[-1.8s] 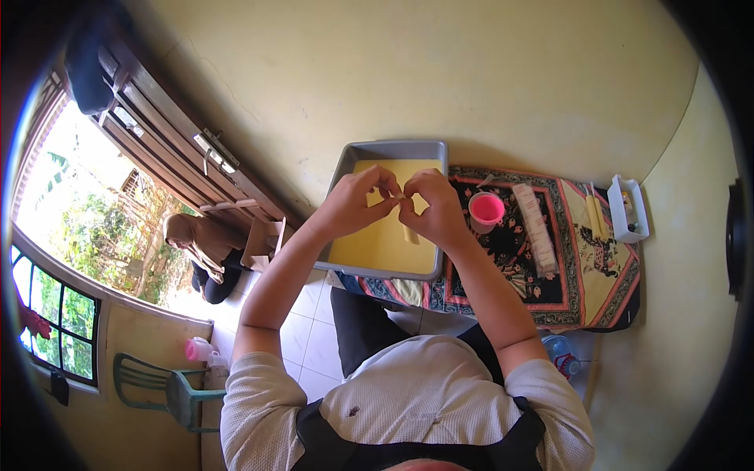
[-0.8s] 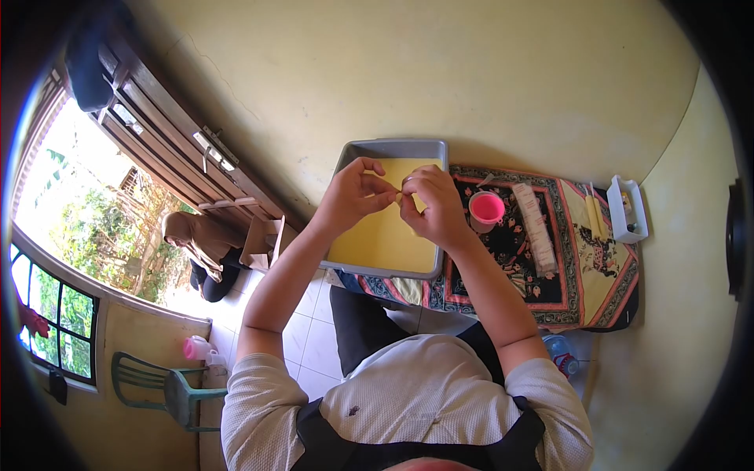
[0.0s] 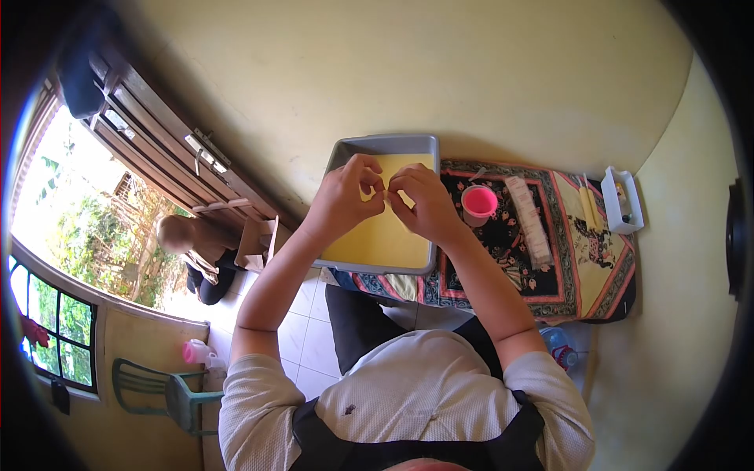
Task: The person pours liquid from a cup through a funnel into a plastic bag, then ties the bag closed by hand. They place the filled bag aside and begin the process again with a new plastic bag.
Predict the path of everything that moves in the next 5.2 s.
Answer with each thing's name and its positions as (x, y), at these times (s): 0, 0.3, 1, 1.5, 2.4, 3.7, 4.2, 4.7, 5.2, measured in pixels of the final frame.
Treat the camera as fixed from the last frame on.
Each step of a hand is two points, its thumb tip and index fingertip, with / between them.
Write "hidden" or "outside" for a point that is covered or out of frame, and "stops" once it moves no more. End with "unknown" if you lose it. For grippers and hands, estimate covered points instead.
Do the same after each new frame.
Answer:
plastic bag of yellow liquid: (401, 203) (390, 216) (396, 217) (386, 215) (388, 225) (394, 223) (390, 213) stops
left hand: (381, 195)/(374, 171) (376, 195)/(373, 174) (378, 194)/(375, 173) (381, 187)/(372, 173) (376, 203)/(373, 198) (371, 199)/(368, 197) (377, 195)/(374, 188) stops

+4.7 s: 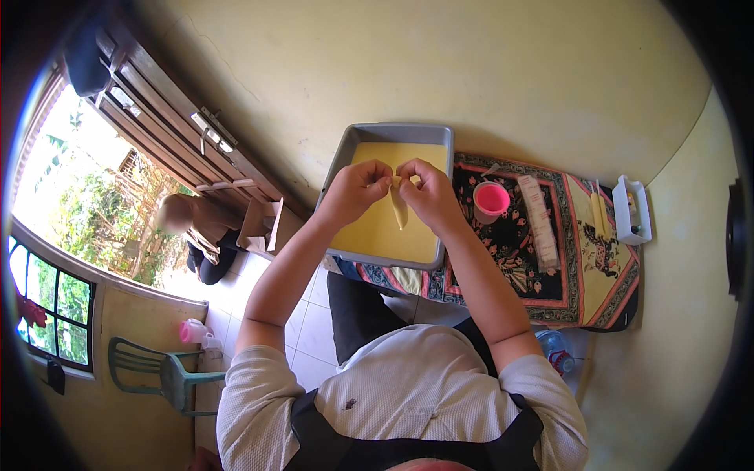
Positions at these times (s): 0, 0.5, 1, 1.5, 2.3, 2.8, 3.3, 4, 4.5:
plastic bag of yellow liquid: (398, 204) (399, 209) (391, 212) (385, 217) (392, 210) (389, 222) (401, 199) (401, 201) (396, 208)
left hand: (387, 182)/(385, 180) (400, 187)/(392, 180) (396, 187)/(390, 182) (397, 191)/(392, 183) (399, 180)/(397, 177) (403, 193)/(397, 189) (392, 180)/(389, 180) (380, 182)/(378, 180) (378, 178)/(375, 175)
right hand: (398, 185)/(400, 182) (405, 181)/(404, 178) (406, 185)/(403, 177) (411, 175)/(412, 174) (408, 184)/(410, 175) (414, 178)/(413, 178) (402, 186)/(405, 175) (396, 190)/(396, 182) (394, 183)/(393, 183)

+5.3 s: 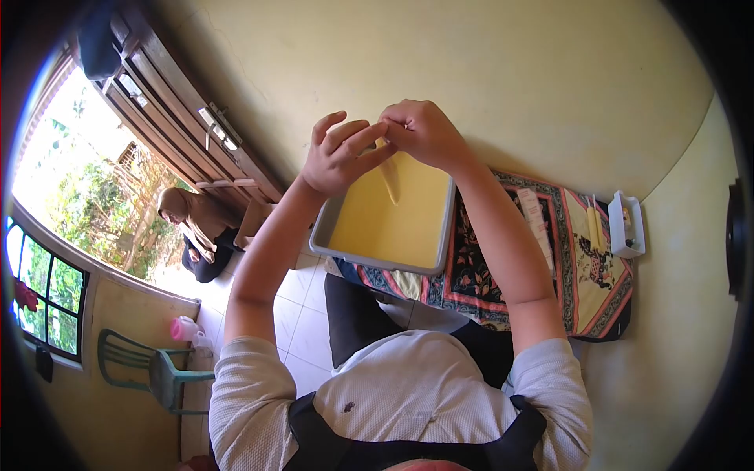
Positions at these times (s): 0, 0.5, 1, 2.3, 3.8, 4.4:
plastic bag of yellow liquid: (388, 174) (382, 192) (392, 198) (382, 219) (393, 198) (380, 210)
left hand: (376, 146)/(396, 143) (379, 166)/(401, 165) (388, 174)/(398, 173) (389, 186)/(394, 187) (387, 191)/(392, 187) (394, 184)/(391, 178)
right hand: (384, 126)/(388, 133) (408, 142)/(405, 156) (413, 145)/(411, 157) (400, 185)/(398, 182) (403, 177)/(402, 180) (399, 191)/(397, 185)

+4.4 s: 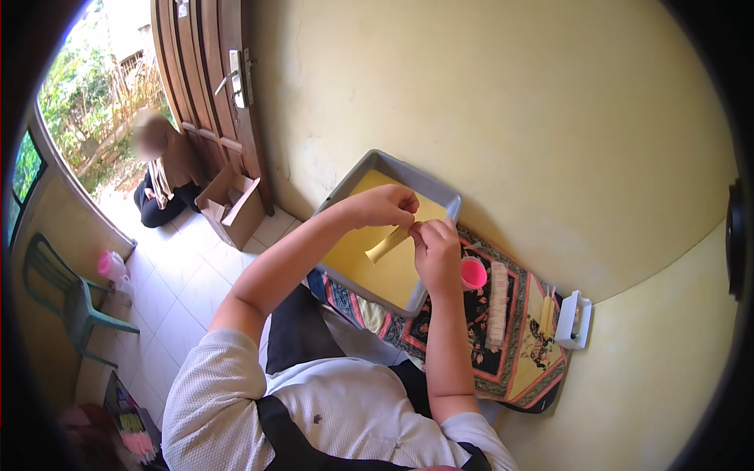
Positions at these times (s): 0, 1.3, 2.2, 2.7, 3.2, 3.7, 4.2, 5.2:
plastic bag of yellow liquid: (388, 243) (415, 239) (423, 243) (419, 278) (403, 267) (411, 265) (410, 258) (406, 267)
left hand: (411, 224)/(408, 216) (421, 221)/(415, 214) (427, 232)/(423, 218) (424, 255)/(426, 246) (420, 244)/(421, 228) (415, 243)/(414, 226) (412, 242)/(414, 224) (412, 245)/(417, 230)
right hand: (414, 232)/(416, 226) (427, 231)/(430, 222) (441, 247)/(453, 232) (430, 255)/(438, 251) (423, 249)/(431, 246) (428, 243)/(432, 241) (422, 243)/(427, 240) (416, 246)/(420, 243)

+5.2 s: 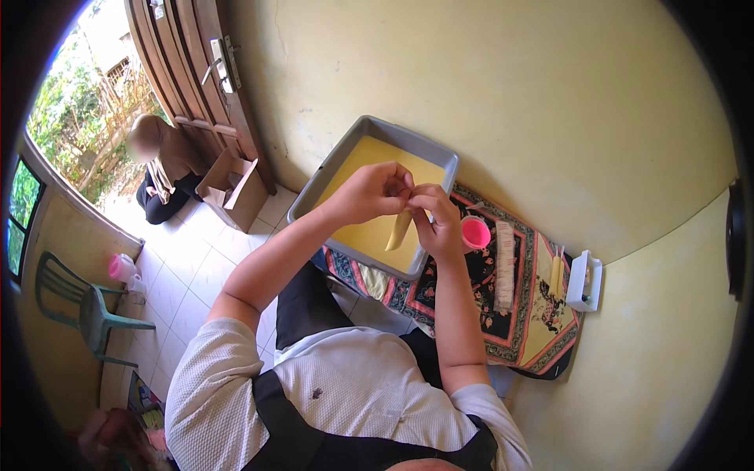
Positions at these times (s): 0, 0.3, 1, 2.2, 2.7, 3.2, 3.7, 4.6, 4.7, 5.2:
plastic bag of yellow liquid: (399, 227) (397, 229) (408, 222) (406, 221) (403, 217) (411, 214) (406, 219) (389, 215) (391, 217) (403, 206)
right hand: (408, 205)/(411, 201) (412, 211)/(415, 205) (417, 202)/(419, 194) (414, 205)/(419, 187) (418, 198)/(426, 191) (422, 197)/(430, 191) (419, 201)/(429, 197) (407, 197)/(413, 193) (408, 196)/(415, 191) (411, 190)/(414, 186)

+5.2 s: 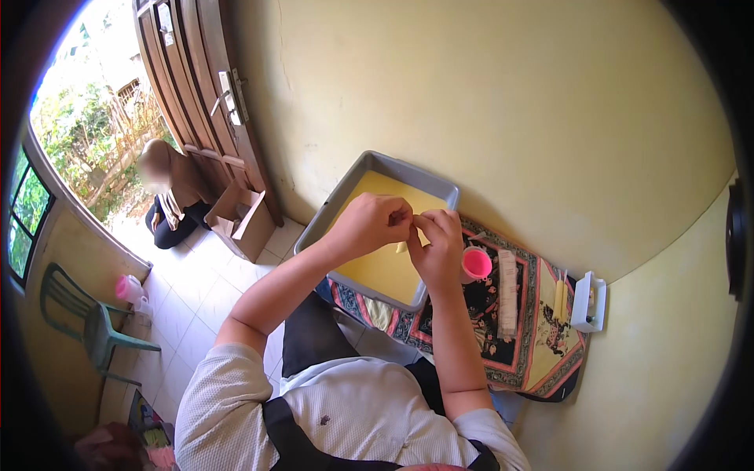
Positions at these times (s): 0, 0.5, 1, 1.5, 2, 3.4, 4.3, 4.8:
plastic bag of yellow liquid: (403, 241) (389, 235) (397, 240) (389, 245) (404, 228) (404, 222) (400, 219) (416, 235)
left hand: (405, 227)/(401, 221) (405, 205)/(405, 205) (401, 207)/(408, 214) (401, 213)/(404, 222) (404, 219)/(400, 219) (393, 222)/(395, 231) (398, 189)/(409, 194) (391, 200)/(402, 205)
right hand: (411, 226)/(413, 222) (414, 209)/(414, 205) (410, 208)/(410, 206) (410, 209)/(412, 209) (412, 219)/(417, 218) (411, 218)/(420, 217) (394, 240)/(397, 221) (421, 258)/(426, 243)

